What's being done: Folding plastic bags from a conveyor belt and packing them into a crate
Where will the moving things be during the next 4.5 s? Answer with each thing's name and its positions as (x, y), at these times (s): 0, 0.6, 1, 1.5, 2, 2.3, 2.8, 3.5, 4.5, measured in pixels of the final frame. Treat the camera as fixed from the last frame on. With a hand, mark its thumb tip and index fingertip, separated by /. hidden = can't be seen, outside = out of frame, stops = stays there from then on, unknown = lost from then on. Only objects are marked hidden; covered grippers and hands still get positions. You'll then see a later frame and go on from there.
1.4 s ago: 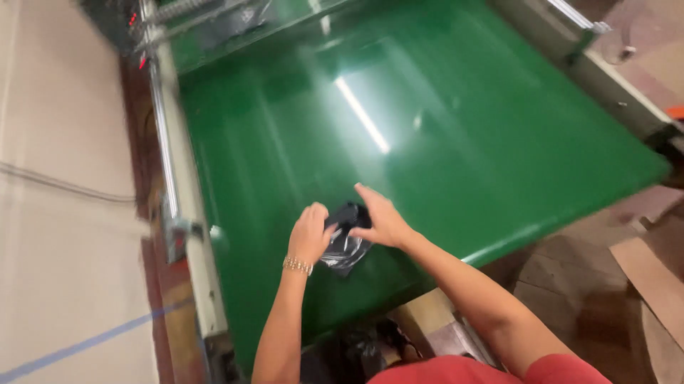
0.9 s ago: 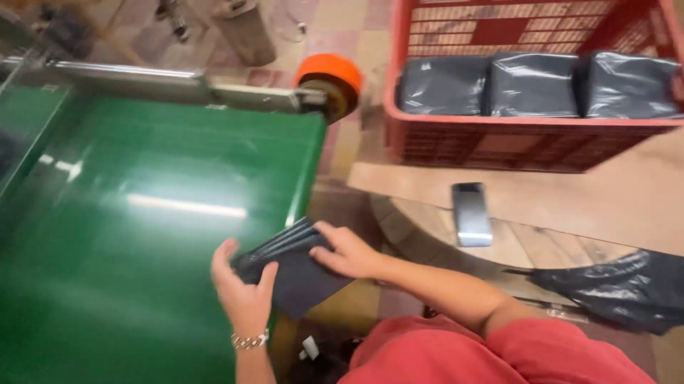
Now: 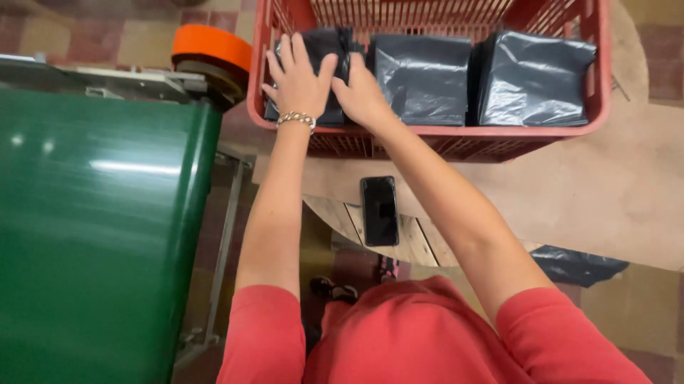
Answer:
folded black plastic bags: (318, 75) (322, 90) (304, 119) stops
left hand: (327, 58)/(297, 36) (346, 92)/(309, 59) (369, 259)/(354, 225) (374, 259)/(358, 224) (377, 257)/(358, 226) (377, 256)/(358, 226) (376, 255)/(358, 225) (334, 286)/(330, 278) (326, 297)/(325, 296)
right hand: (335, 82)/(341, 56) (353, 219)/(394, 179) (357, 221)/(391, 180) (380, 216)/(387, 197) (384, 222)/(386, 201) (382, 225)/(382, 201) (400, 242)/(405, 216) (391, 228)/(381, 222) (394, 232)/(383, 227)

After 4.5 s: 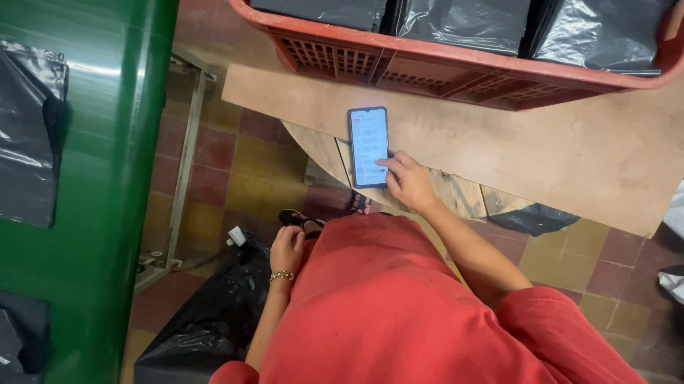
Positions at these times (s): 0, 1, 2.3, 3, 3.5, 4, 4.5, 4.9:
left hand: (302, 233)/(302, 232) (294, 244)/(294, 242) (298, 244)/(298, 242) (287, 256)/(288, 255) (287, 261)/(287, 260) (289, 257)/(289, 256) (271, 265)/(270, 262) (57, 343)/(16, 356)
right hand: (387, 171)/(377, 165) (384, 152)/(373, 147) (392, 148)/(381, 144) (393, 172)/(379, 169) (395, 153)/(382, 145) (394, 152)/(386, 138) (374, 153)/(367, 141) (87, 314)/(67, 304)

